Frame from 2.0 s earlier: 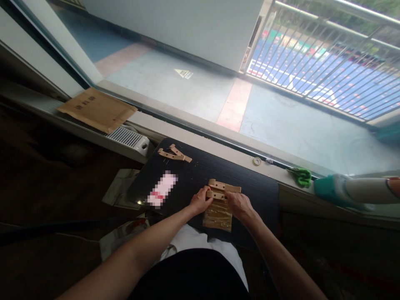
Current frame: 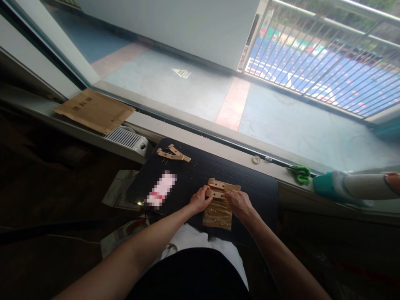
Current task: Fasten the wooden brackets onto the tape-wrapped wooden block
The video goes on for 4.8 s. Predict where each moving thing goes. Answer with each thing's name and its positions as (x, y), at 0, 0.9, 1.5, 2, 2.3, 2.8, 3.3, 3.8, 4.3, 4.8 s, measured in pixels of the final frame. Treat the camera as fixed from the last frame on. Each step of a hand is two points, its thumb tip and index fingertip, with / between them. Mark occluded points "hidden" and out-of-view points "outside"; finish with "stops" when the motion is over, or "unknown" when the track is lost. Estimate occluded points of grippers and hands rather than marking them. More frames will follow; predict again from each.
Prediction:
right hand: (224, 201)/(228, 200) (226, 198)/(227, 198) (228, 196)/(226, 199) stops

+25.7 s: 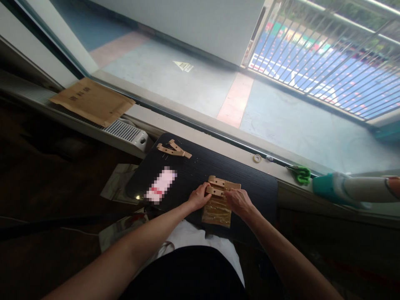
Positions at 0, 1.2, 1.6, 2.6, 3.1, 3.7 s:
right hand: (225, 202)/(228, 199) (224, 198)/(227, 195) (221, 201)/(224, 195) (229, 193)/(230, 198) (222, 202)/(225, 196) (225, 197)/(226, 194)

